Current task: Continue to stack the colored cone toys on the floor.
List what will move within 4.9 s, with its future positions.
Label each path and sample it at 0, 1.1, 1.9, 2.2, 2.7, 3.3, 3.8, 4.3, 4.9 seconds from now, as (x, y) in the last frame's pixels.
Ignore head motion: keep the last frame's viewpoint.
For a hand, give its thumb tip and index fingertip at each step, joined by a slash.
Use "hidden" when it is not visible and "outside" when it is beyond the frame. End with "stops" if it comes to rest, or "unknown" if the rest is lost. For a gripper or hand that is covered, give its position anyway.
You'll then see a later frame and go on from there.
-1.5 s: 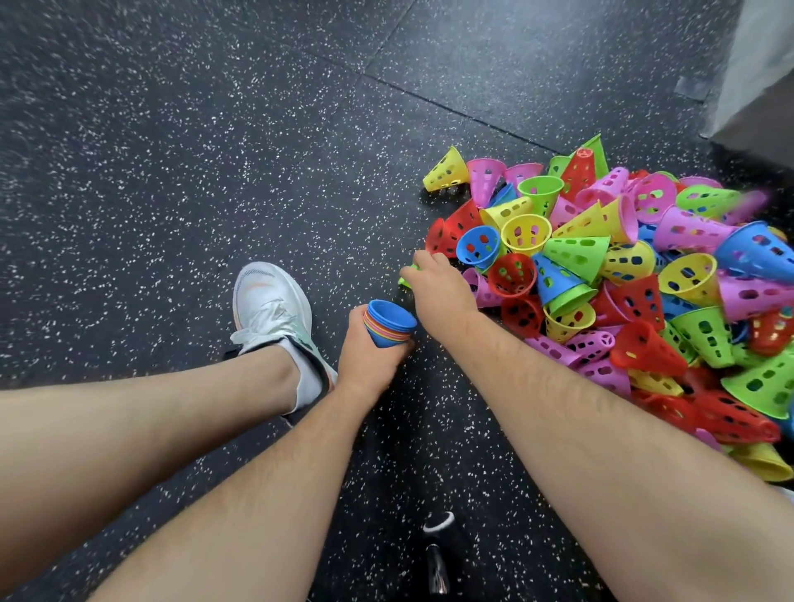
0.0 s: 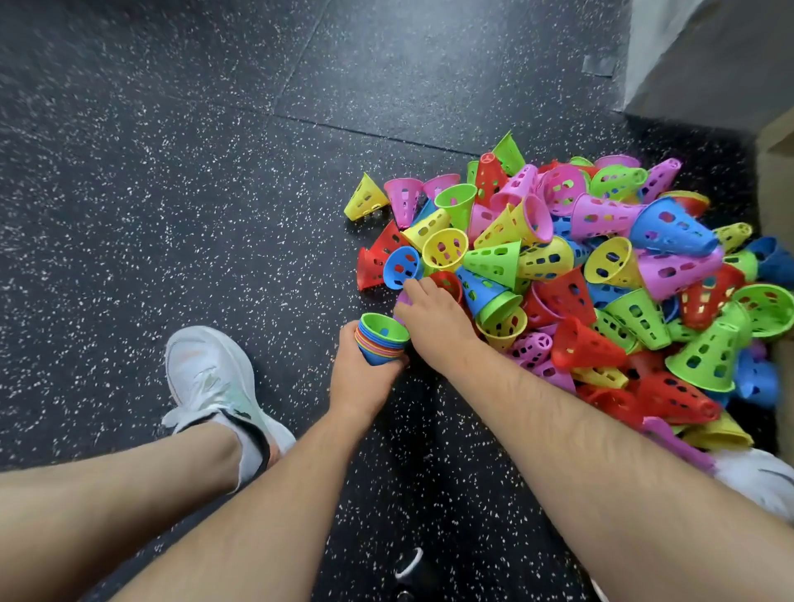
stack of multicolored cones: (380, 343) (439, 147) (372, 254) (381, 294) (373, 293) (346, 309) (341, 318) (338, 312) (341, 304)
pink perforated cone: (406, 298) (455, 114) (382, 250) (389, 288) (380, 288) hidden hidden hidden hidden
red perforated cone: (447, 284) (447, 284) (422, 304) (429, 305) (427, 258) (357, 299) (349, 310) (345, 304) (348, 296)
blue perforated cone: (402, 267) (402, 267) (402, 267) hidden hidden hidden (392, 302) (409, 282) (386, 248)
left hand: (406, 357)/(375, 328) (467, 203)/(430, 139) (379, 296)/(382, 242) (391, 331)/(386, 278) (388, 327)/(383, 272) (359, 342)/(356, 294) (357, 348)/(347, 301) (353, 342)/(342, 296) (357, 335)/(342, 293)
right hand: (419, 327)/(410, 322) (498, 140)/(483, 122) (434, 292)/(430, 287) (430, 315)/(436, 297) (400, 265)/(447, 237) (344, 306)/(370, 274) (392, 330)/(388, 318) (415, 309)/(424, 294) (406, 262)/(404, 262)

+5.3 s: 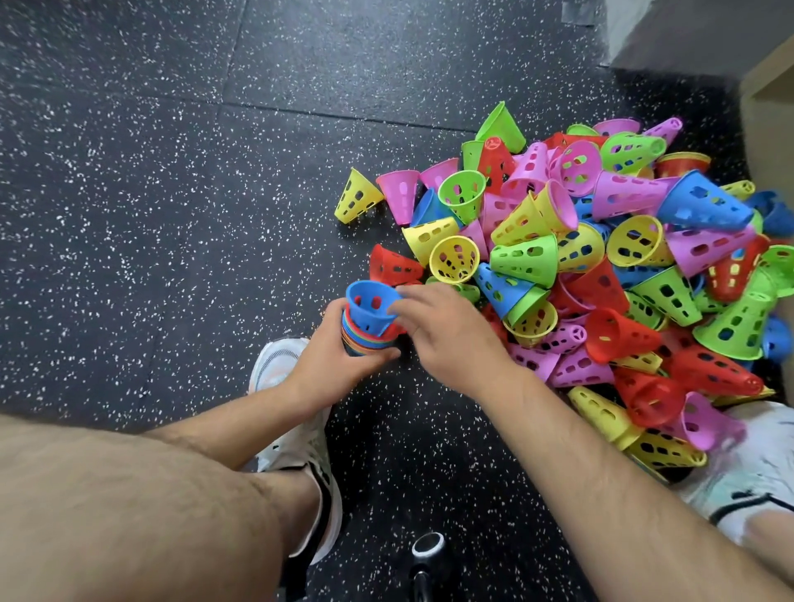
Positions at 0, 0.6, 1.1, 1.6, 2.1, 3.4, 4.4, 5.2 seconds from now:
stack of multicolored cones: (367, 330) (354, 331) (354, 332) (348, 330) (350, 328) (337, 262) (335, 237) (356, 215)
blue perforated cone: (372, 308) (357, 318) (356, 319) hidden hidden hidden hidden hidden
red perforated cone: (399, 304) (393, 299) (392, 275) (342, 316) (343, 315) hidden hidden hidden
red perforated cone: (393, 266) (393, 266) (393, 266) (393, 266) (389, 290) (340, 247) hidden hidden
yellow perforated cone: (357, 196) (357, 196) (357, 196) (357, 196) (357, 196) (356, 194) (349, 216) (363, 211)
left hand: (393, 355)/(364, 312) (380, 356)/(352, 315) (379, 356)/(351, 315) (376, 353)/(346, 314) (376, 353)/(346, 315) (364, 286)/(333, 251) (362, 260)/(333, 228) (377, 241)/(350, 211)
right hand: (403, 317)/(395, 307) (412, 328)/(401, 299) (430, 285)/(429, 281) (386, 322)/(373, 308) (424, 310)/(399, 284) (371, 213)/(370, 203) (371, 213)/(364, 212) (393, 165)/(388, 169)

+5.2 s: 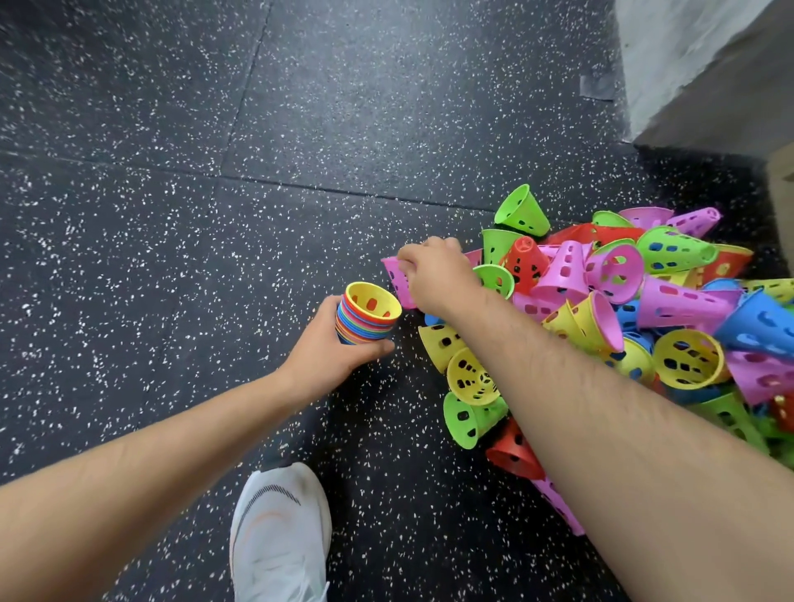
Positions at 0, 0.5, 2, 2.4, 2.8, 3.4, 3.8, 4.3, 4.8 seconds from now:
stack of multicolored cones: (366, 317) (376, 320) (413, 447) (394, 455) (379, 456) stops
pink perforated cone: (399, 279) (411, 269) (417, 405) (401, 413) hidden hidden hidden hidden hidden
green perforated cone: (470, 420) (470, 420) (463, 414) (456, 409) (389, 439) (394, 436) (395, 436) hidden hidden
yellow perforated cone: (473, 376) (473, 376) (473, 376) (473, 376) (473, 376) (455, 437) (462, 403) (395, 446) (393, 447)
left hand: (390, 349)/(360, 311) (400, 352)/(370, 314) (438, 491)/(405, 434) (420, 500)/(389, 443) (413, 500)/(377, 440) (410, 497)/(379, 443) (409, 498)/(381, 443) (412, 503)/(378, 442) (410, 505)/(378, 444)
right hand: (409, 260)/(401, 260) (433, 271)/(424, 264) (485, 432)/(479, 427) (498, 407)/(489, 399) (422, 470)/(409, 453) (463, 457)/(467, 417) (477, 420)/(481, 419) (428, 465)/(415, 418) (441, 403)/(427, 360)

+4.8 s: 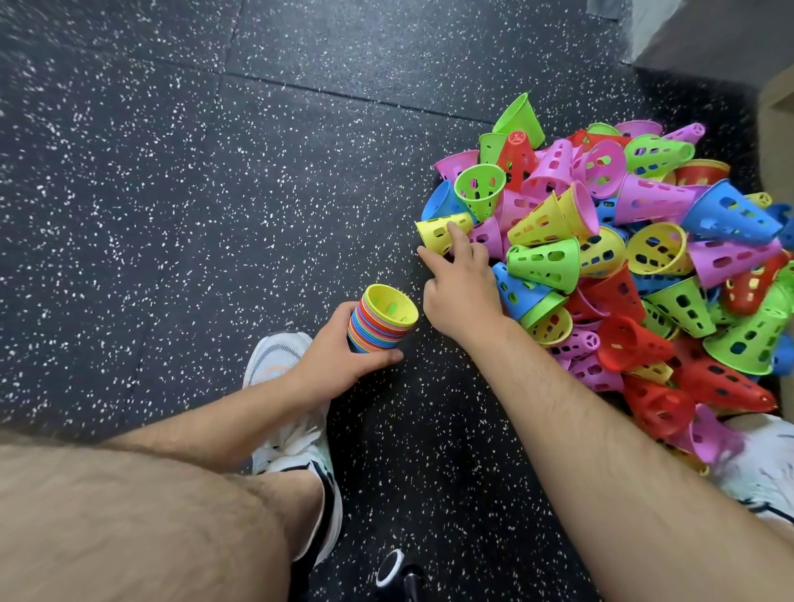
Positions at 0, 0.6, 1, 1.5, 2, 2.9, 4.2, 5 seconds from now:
stack of multicolored cones: (378, 323) (380, 322) (380, 324) (376, 280) (372, 276) (372, 278) (374, 279) (378, 282)
yellow perforated cone: (442, 232) (437, 259) (410, 291) (388, 263) (382, 256) hidden hidden hidden
blue perforated cone: (442, 202) (442, 202) (442, 202) (437, 203) (422, 197) (386, 259) (378, 252) hidden
green perforated cone: (480, 187) (480, 187) (480, 187) (480, 187) (480, 187) (448, 218) (410, 243) (395, 265)
pink perforated cone: (488, 236) (488, 236) (488, 236) (488, 236) (488, 236) (488, 236) (488, 236) (453, 242)
left hand: (403, 357)/(375, 316) (399, 357)/(376, 316) (400, 360)/(377, 317) (393, 317)/(370, 274) (389, 308)/(368, 271) (387, 311)/(367, 274) (390, 312)/(370, 277) (392, 320)/(372, 280)
right hand: (433, 280)/(422, 246) (414, 283)/(453, 249) (405, 287)/(426, 268) (435, 255)/(427, 224) (437, 216)/(435, 211) (450, 244)/(448, 223) (404, 240)/(421, 244) (457, 261)/(473, 237)

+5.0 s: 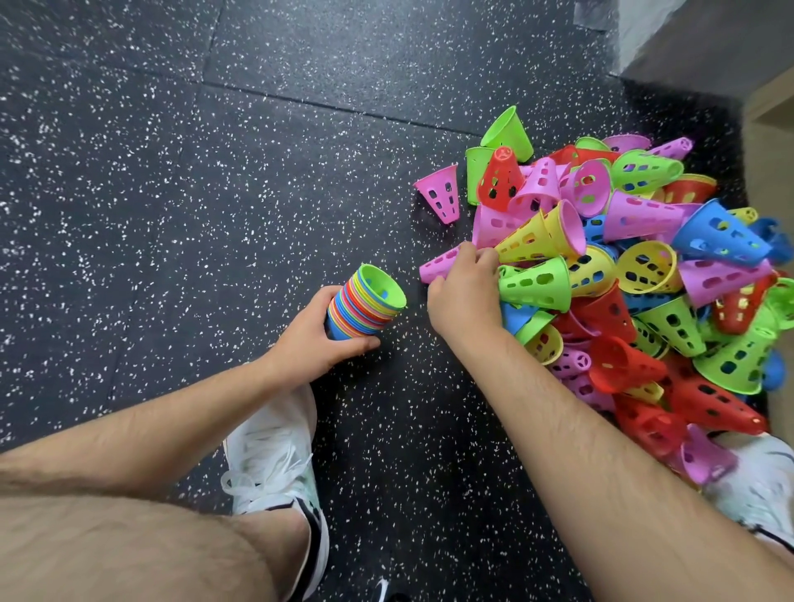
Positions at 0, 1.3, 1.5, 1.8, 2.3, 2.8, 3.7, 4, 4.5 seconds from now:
stack of multicolored cones: (363, 304) (398, 300) (432, 301) (444, 308) (441, 322) (420, 335) (433, 336) (450, 314) (477, 304)
pink perforated cone: (440, 264) (421, 283) (460, 285) (475, 295) hidden hidden hidden hidden hidden
green perforated cone: (537, 284) (550, 279) (525, 281) (519, 279) (473, 298) (439, 319) hidden hidden hidden
nested blue and green cones: (524, 321) (524, 321) (524, 321) (524, 321) (512, 320) (503, 319) (487, 316) (489, 302) (513, 289)
yellow perforated cone: (592, 271) (592, 271) (592, 271) (592, 271) (592, 271) (592, 271) (592, 271) (592, 271) (569, 269)
left hand: (379, 344)/(357, 301) (407, 342)/(393, 296) (436, 344)/(424, 295) (444, 352)/(433, 303) (447, 371)/(435, 321) (423, 380)/(412, 331) (438, 381)/(427, 330) (453, 363)/(439, 312) (474, 353)/(462, 301)
right hand: (445, 281)/(461, 256) (484, 277)/(485, 265) (533, 288)/(562, 270) (562, 283)/(554, 276) (497, 320)/(490, 313) (482, 332)/(494, 319) (505, 324)/(497, 306) (516, 304)/(512, 291) (580, 267)/(592, 270)

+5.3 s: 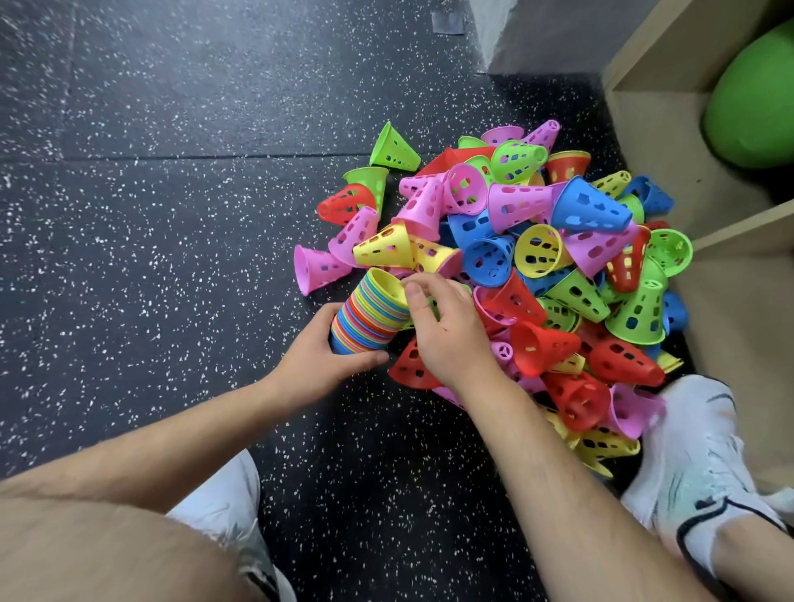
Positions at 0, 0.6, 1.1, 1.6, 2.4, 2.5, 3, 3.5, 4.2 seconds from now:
stack of multicolored cones: (370, 313) (360, 315) (360, 315) (350, 312) (304, 325) (304, 326) (294, 323) (283, 344) (324, 325)
nested yellow and pink cones: (435, 258) (429, 257) (418, 252) (364, 283) (309, 295) (309, 295) hidden hidden hidden
yellow perforated cone: (385, 248) (385, 248) (385, 248) (385, 248) (344, 255) (332, 248) (296, 294) (290, 314) (340, 297)
pink perforated cone: (319, 268) (319, 268) (319, 268) (319, 268) (319, 268) (319, 268) (319, 268) (309, 306) (378, 266)
left hand: (384, 359)/(360, 316) (370, 359)/(349, 319) (368, 358)/(349, 320) (362, 359)/(338, 321) (317, 373)/(293, 336) (319, 371)/(293, 336) (310, 370)/(283, 335) (299, 392)/(272, 354) (334, 375)/(309, 336)
right hand: (413, 287)/(401, 289) (428, 270)/(429, 260) (449, 259)/(446, 238) (403, 278)/(389, 268) (375, 263)/(375, 260) (373, 253)/(373, 246) (341, 285)/(329, 282) (348, 323)/(339, 300) (421, 270)/(418, 268)

